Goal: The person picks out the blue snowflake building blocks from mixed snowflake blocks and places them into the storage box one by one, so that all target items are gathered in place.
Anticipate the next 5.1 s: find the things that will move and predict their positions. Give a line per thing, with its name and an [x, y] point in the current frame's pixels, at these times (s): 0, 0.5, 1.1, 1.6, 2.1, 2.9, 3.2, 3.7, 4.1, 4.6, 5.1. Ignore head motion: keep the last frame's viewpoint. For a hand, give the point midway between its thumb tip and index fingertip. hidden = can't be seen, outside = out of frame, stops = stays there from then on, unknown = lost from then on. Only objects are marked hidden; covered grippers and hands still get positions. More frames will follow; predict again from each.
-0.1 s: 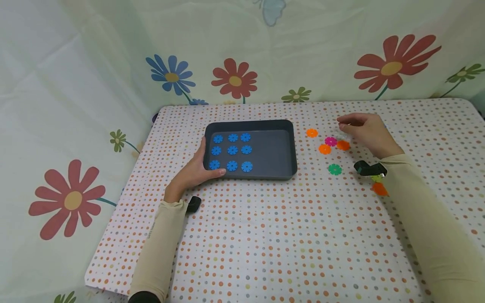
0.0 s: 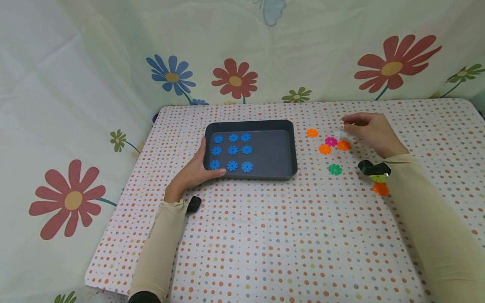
blue snowflake block: hidden hidden [380, 127] [380, 128] [382, 128] [365, 126] [356, 126] [335, 122] [316, 122] [294, 125] [279, 125]
right hand: [353, 122] [378, 121] [392, 126] [394, 127] [398, 127] [382, 124] [371, 123] [350, 118] [330, 117] [308, 120] [293, 121]

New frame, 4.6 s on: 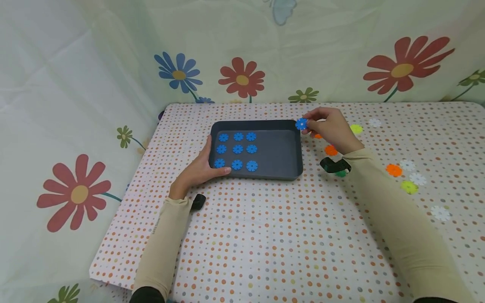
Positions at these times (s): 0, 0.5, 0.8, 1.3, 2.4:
blue snowflake block: [302, 125] [286, 124] [280, 124] [271, 129] [267, 136]
right hand: [315, 121] [299, 121] [293, 120] [285, 126] [282, 133]

